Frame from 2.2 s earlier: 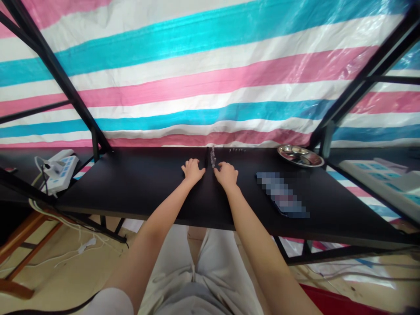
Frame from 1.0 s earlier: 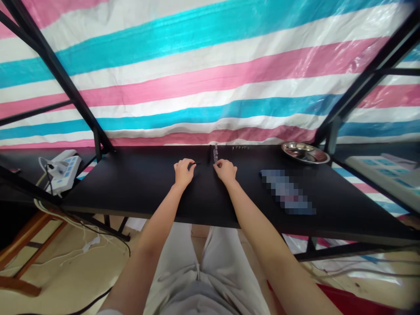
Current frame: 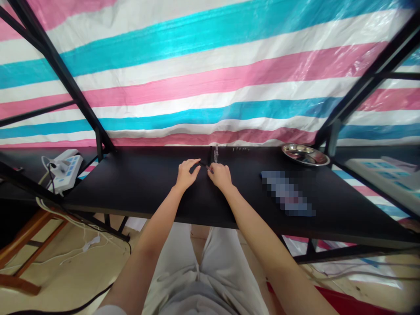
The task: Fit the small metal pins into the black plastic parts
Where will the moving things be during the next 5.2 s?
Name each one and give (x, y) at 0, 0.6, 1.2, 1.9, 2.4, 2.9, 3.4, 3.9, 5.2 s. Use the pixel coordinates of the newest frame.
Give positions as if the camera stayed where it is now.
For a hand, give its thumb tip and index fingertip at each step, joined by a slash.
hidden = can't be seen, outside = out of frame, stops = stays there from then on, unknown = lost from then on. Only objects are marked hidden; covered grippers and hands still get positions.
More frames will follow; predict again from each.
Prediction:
black plastic cap with stem: (196, 166) (196, 170) (194, 166) (159, 158) stops
small silvery clear tube: (208, 167) (205, 169) (201, 170) hidden hidden (158, 163) stops
small silvery clear tube: hidden hidden hidden hidden hidden hidden hidden (216, 159) (203, 162)
left hand: (199, 167)/(200, 162) (202, 171)/(201, 167) (201, 169)/(200, 171) (161, 161)/(159, 162) (161, 164)/(155, 161) (196, 169)/(200, 156) (207, 163)/(211, 156) (197, 163)/(197, 162) (189, 161)/(188, 161)
right hand: (210, 170)/(210, 172) (205, 171)/(206, 172) (203, 170)/(203, 171) (203, 169)/(202, 172) (211, 168)/(211, 168) (212, 169)/(214, 164) (211, 169)/(213, 163) (210, 167)/(213, 161) (209, 164)/(207, 163)

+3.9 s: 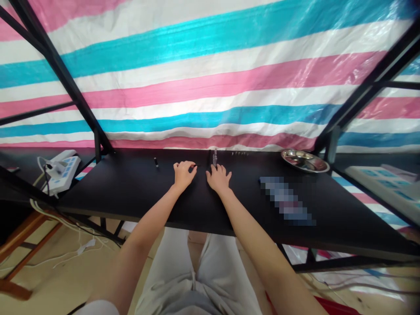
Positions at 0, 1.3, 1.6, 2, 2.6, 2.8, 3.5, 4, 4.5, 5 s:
black plastic cap with stem: (192, 167) (191, 166) (191, 165) (191, 165) (194, 169) (191, 170) (164, 163) stops
small silvery clear tube: (215, 164) (201, 166) (202, 166) (202, 166) (201, 171) (198, 172) hidden hidden hidden (162, 167)
left hand: (195, 167)/(195, 166) (187, 165)/(186, 165) (188, 166)/(187, 165) (188, 165)/(188, 164) (195, 170)/(195, 168) (198, 172)/(196, 170) (167, 164)/(166, 166) (163, 166)/(162, 167) (162, 167)/(162, 168) (203, 173)/(205, 162)
right hand: (208, 172)/(211, 165) (207, 169)/(206, 168) (208, 168)/(207, 167) (207, 167)/(208, 167) (202, 168)/(203, 170) (201, 170)/(202, 172) (198, 172)/(200, 173) (198, 173)/(201, 173) (198, 172)/(201, 173) (215, 158)/(218, 159)

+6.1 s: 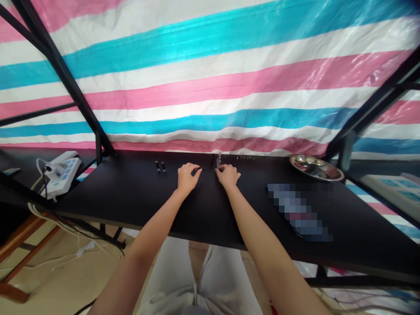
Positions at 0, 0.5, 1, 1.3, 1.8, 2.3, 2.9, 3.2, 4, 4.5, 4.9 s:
black plastic cap with stem: (195, 171) (190, 171) (189, 171) (193, 175) (196, 177) (191, 172) (169, 167) stops
small silvery clear tube: (219, 164) (208, 169) (205, 172) (204, 173) (204, 173) (198, 175) hidden hidden hidden (168, 170) (168, 170)
left hand: (200, 170)/(200, 169) (195, 169)/(194, 167) (194, 170)/(195, 167) (197, 173)/(198, 162) (202, 178)/(204, 169) (199, 174)/(197, 176) (172, 170)/(171, 171) (170, 170)/(169, 171) (183, 171)/(181, 173) (207, 169)/(214, 157) (207, 164)/(208, 164)
right hand: (217, 169)/(218, 169) (210, 172)/(210, 174) (207, 174)/(208, 177) (207, 175)/(208, 177) (207, 175)/(207, 176) (200, 177)/(201, 178) (198, 180)/(195, 178) (198, 180)/(194, 179) (215, 174)/(214, 171) (213, 172)/(215, 166) (211, 171)/(214, 165)

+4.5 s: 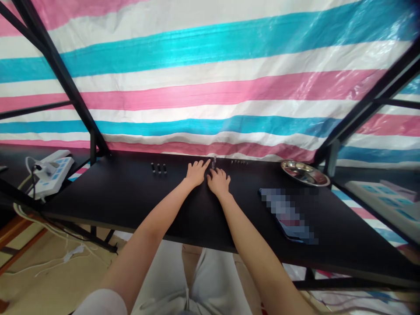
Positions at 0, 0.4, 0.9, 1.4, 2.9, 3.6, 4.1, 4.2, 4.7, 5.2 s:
black plastic cap with stem: hidden hidden (188, 175) (186, 172) (192, 174) (191, 172) (186, 170) (179, 169) (170, 167) (170, 167)
small silvery clear tube: hidden hidden (213, 165) (203, 166) (200, 173) (196, 175) hidden hidden hidden hidden
left hand: (203, 172)/(210, 161) (203, 167)/(203, 167) (191, 174)/(191, 173) (187, 172)/(186, 172) (194, 175)/(192, 173) (197, 176)/(195, 177) (190, 175)/(188, 176) (182, 173)/(181, 173) (171, 172)/(170, 171) (172, 172)/(170, 173)
right hand: (209, 175)/(211, 169) (207, 174)/(210, 168) (206, 173)/(210, 168) (206, 171)/(203, 170) (202, 171)/(203, 173) (197, 174)/(199, 177) (196, 175)/(198, 174) (197, 174)/(199, 173) (197, 175)/(198, 175) (200, 173)/(201, 173)

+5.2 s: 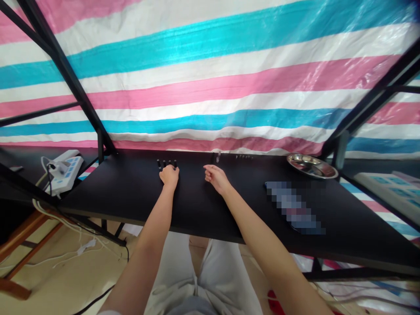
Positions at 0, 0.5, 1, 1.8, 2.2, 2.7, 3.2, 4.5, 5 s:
small silvery clear tube: hidden hidden hidden (218, 157) (218, 157) (216, 157) (216, 157) (208, 164) (209, 165)
left hand: (177, 168)/(175, 169) (205, 170)/(209, 160) (212, 164)/(215, 155) (196, 169)/(197, 168) (194, 169)/(195, 168) (195, 170)/(196, 169) (195, 170)/(195, 169) (195, 167)/(193, 167) (198, 167)/(195, 167)
right hand: (205, 167)/(207, 168) (217, 169)/(220, 162) (217, 169)/(219, 161) (211, 166)/(214, 160) (211, 165)/(215, 159) (211, 167)/(212, 161) (219, 163)/(218, 161) (216, 161)/(214, 163) (213, 161)/(213, 164)

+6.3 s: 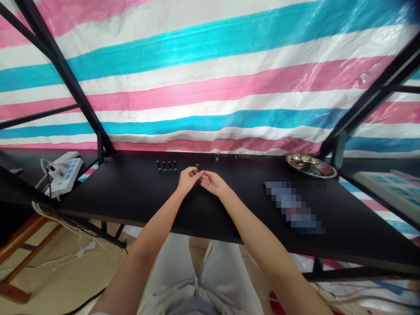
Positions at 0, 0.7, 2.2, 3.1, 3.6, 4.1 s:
black plastic cap with stem: (197, 169) (182, 164) stops
black plastic cap with stem: hidden hidden (213, 155) (199, 175) (193, 169) (195, 171)
small silvery clear tube: (201, 174) hidden hidden (180, 169) stops
small silvery clear tube: (217, 157) (217, 157) (218, 155) (205, 174) (205, 172) (204, 171)
left hand: (203, 172)/(200, 173) (183, 168)/(182, 167) (198, 173)/(195, 179) (201, 175)/(204, 172) (196, 168)/(197, 165) (200, 170)/(199, 168)
right hand: (201, 171)/(205, 173) (200, 170)/(201, 171) (211, 159)/(217, 157) (203, 176)/(204, 179) (204, 173)/(204, 175) (204, 173)/(205, 175)

